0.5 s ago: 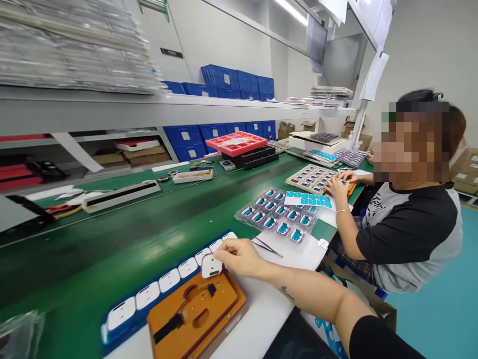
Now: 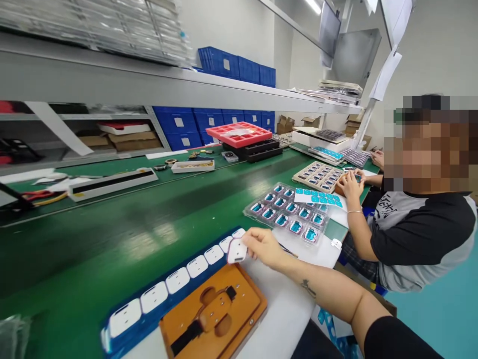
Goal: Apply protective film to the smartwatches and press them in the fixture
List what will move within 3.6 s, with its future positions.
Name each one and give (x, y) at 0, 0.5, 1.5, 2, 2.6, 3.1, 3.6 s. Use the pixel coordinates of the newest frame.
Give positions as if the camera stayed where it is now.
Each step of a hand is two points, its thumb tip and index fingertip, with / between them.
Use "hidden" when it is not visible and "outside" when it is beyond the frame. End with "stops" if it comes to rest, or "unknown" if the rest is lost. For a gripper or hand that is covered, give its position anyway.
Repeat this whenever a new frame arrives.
purple-rimmed smartwatch case: (237, 251) (253, 236) outside outside outside outside (91, 295)
white film backing piece: (237, 251) (250, 239) outside outside (266, 322) (279, 273) (278, 273)
right hand: (240, 237)/(245, 245) (258, 224)/(265, 232) outside outside outside (286, 273)/(282, 272) (282, 272)/(280, 272)

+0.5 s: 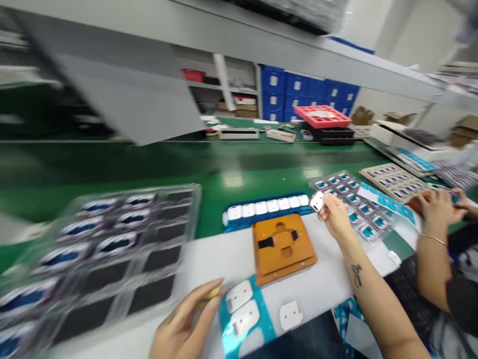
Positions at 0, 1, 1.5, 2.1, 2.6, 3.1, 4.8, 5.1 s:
purple-rimmed smartwatch case: (317, 201) (284, 316) (280, 329) (295, 331) (280, 332) (207, 198) stops
white film backing piece: (317, 201) (284, 316) (279, 328) (311, 268) (325, 243) stops
turquoise film carrier strip: (248, 324) (248, 324) (248, 324) (248, 324) (248, 324) (248, 324) (265, 333) (231, 296)
white-backed black protective film: (245, 319) (245, 319) (245, 319) (245, 319) (245, 319) (245, 319) hidden (298, 234)
right hand: (327, 193)/(326, 203) (282, 303)/(290, 308) (290, 312)/(282, 295) (318, 328)/(309, 336) (330, 247)/(326, 244) (327, 244)/(324, 243) (321, 300)/(310, 299) (298, 237)/(292, 231)

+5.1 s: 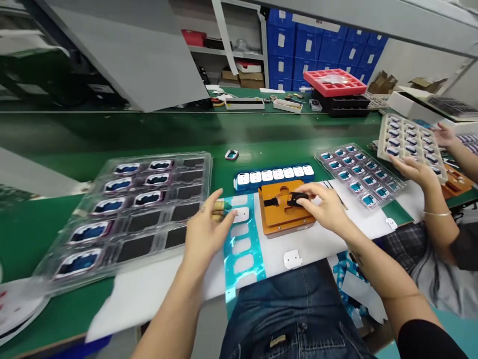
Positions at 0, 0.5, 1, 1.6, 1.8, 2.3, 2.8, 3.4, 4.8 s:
white-backed black protective film: (299, 197) (286, 200) (287, 200) (287, 200) (287, 200) (287, 200) hidden hidden hidden
purple-rimmed smartwatch case: (148, 198) (148, 198) (145, 202) (280, 252) (316, 237) (326, 234) (288, 198) (284, 202) (285, 201)
left hand: (235, 212)/(223, 195) (234, 215)/(228, 199) (157, 207)/(146, 206) (272, 257)/(276, 238) (262, 243)/(263, 230) (262, 244)/(263, 232) (262, 244)/(262, 231) (262, 244)/(263, 231) (258, 242)/(261, 232)
right hand: (299, 200)/(294, 194) (289, 206)/(285, 205) (308, 202)/(302, 195) (291, 246)/(287, 235) (320, 227)/(317, 223) (328, 238)/(324, 229) (290, 205)/(280, 184) (283, 221)/(273, 196) (326, 202)/(320, 190)

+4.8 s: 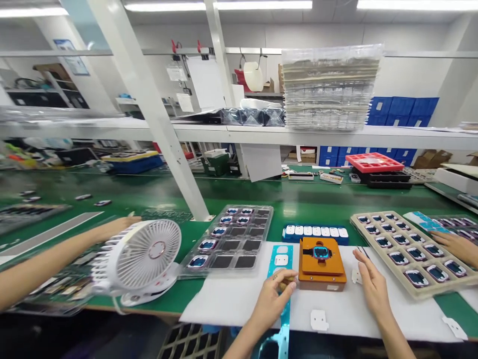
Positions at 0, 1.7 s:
left hand: (295, 282)/(298, 276) (246, 85)/(234, 79)

